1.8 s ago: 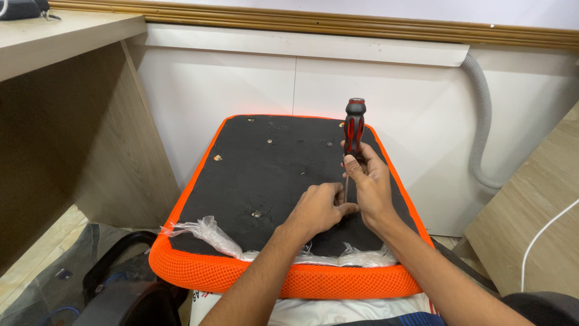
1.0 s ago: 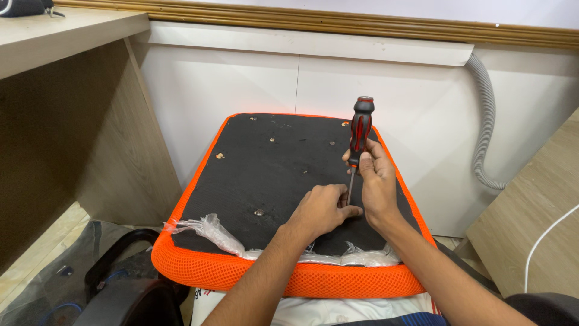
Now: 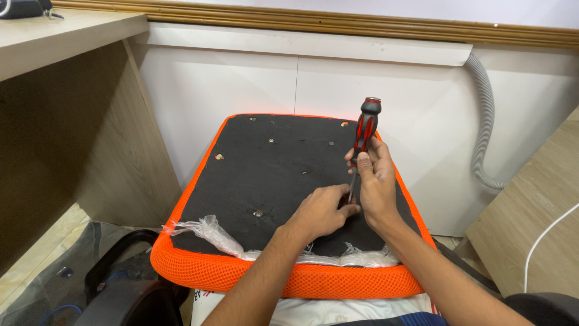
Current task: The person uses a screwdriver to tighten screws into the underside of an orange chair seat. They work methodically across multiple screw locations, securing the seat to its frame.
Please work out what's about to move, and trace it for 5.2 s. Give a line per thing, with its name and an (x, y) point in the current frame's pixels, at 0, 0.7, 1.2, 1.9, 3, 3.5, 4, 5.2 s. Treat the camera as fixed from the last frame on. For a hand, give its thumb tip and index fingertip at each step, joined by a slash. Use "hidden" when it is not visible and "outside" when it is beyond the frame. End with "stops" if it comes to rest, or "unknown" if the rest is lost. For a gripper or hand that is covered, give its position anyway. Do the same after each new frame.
left hand: (356, 210)/(348, 207) (358, 210)/(344, 210) (354, 201)/(351, 205) (356, 197)/(357, 201) (355, 195)/(355, 205) (356, 200)/(343, 203) (358, 200)/(352, 207) (357, 193)/(363, 199)
right hand: (359, 152)/(361, 136) (346, 155)/(351, 144) (348, 157)/(350, 148) (359, 154)/(350, 146) (358, 151)/(358, 143) (345, 158)/(349, 146) (352, 154)/(352, 144) (365, 155)/(364, 138)

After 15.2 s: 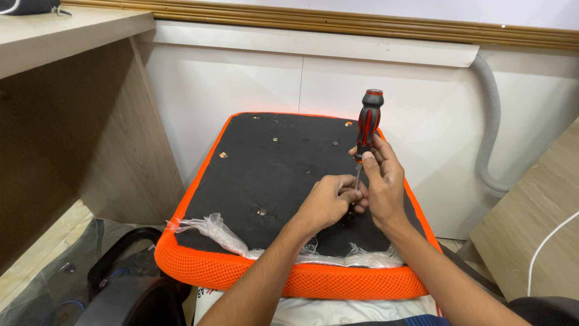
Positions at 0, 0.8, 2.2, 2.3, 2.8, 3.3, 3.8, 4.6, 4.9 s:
red and black screwdriver: (365, 138) (367, 139) (333, 184) (330, 191) (291, 197) (291, 197) (302, 198) stops
left hand: (360, 191)/(367, 198) (364, 198)/(364, 197) (309, 170)/(320, 161) (312, 172)/(322, 158) (316, 179)/(326, 158) (342, 173)/(332, 149) (362, 213)/(358, 203) (362, 205)/(358, 203) (363, 205)/(357, 203)
right hand: (365, 154)/(365, 133) (363, 151)/(364, 133) (332, 192)/(331, 171) (328, 201)/(325, 185) (323, 187)/(315, 179) (332, 186)/(325, 184) (378, 167)/(378, 158) (380, 167)/(382, 160) (384, 166)/(385, 160)

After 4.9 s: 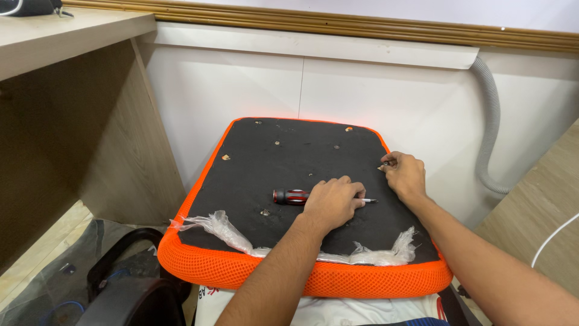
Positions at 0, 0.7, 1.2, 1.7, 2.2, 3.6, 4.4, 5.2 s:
red and black screwdriver: (307, 197) (306, 198) (306, 199) (306, 198) (308, 199) (293, 204) stops
left hand: (363, 205)/(358, 203) (362, 205)/(357, 203) (362, 206)/(357, 203) (360, 205)/(356, 204) (362, 204)/(360, 202) (345, 200)/(343, 197) stops
right hand: (383, 168)/(385, 161) (385, 168)/(383, 161) (387, 165)/(390, 162) (386, 166)/(381, 160) (396, 165)/(391, 160) (380, 162)/(383, 163) stops

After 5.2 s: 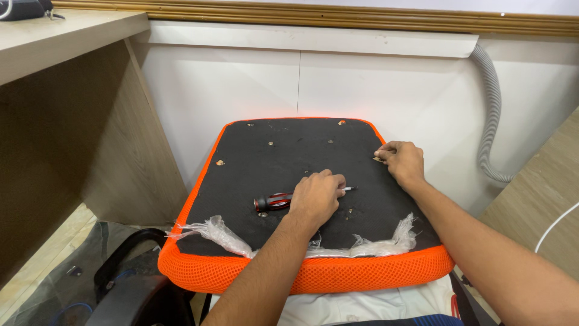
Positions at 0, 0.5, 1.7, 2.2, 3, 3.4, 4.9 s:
red and black screwdriver: (289, 199) (291, 199) (295, 178) (319, 158) (521, 179) (445, 161) (415, 101)
orange chair seat with black underside: (299, 194) (299, 194) (299, 194) (299, 194) (373, 198) (312, 188) (273, 194)
left hand: (343, 193)/(340, 190) (344, 193)/(341, 191) (332, 188)/(337, 188) (348, 189)/(355, 185) (425, 200)/(425, 197) (360, 175)/(356, 173) (371, 168)/(368, 162)
right hand: (378, 153)/(379, 154) (381, 153)/(380, 154) (328, 158)/(337, 189) (339, 166)/(336, 171) (492, 182)/(489, 191) (417, 167)/(426, 176) (389, 123)/(384, 132)

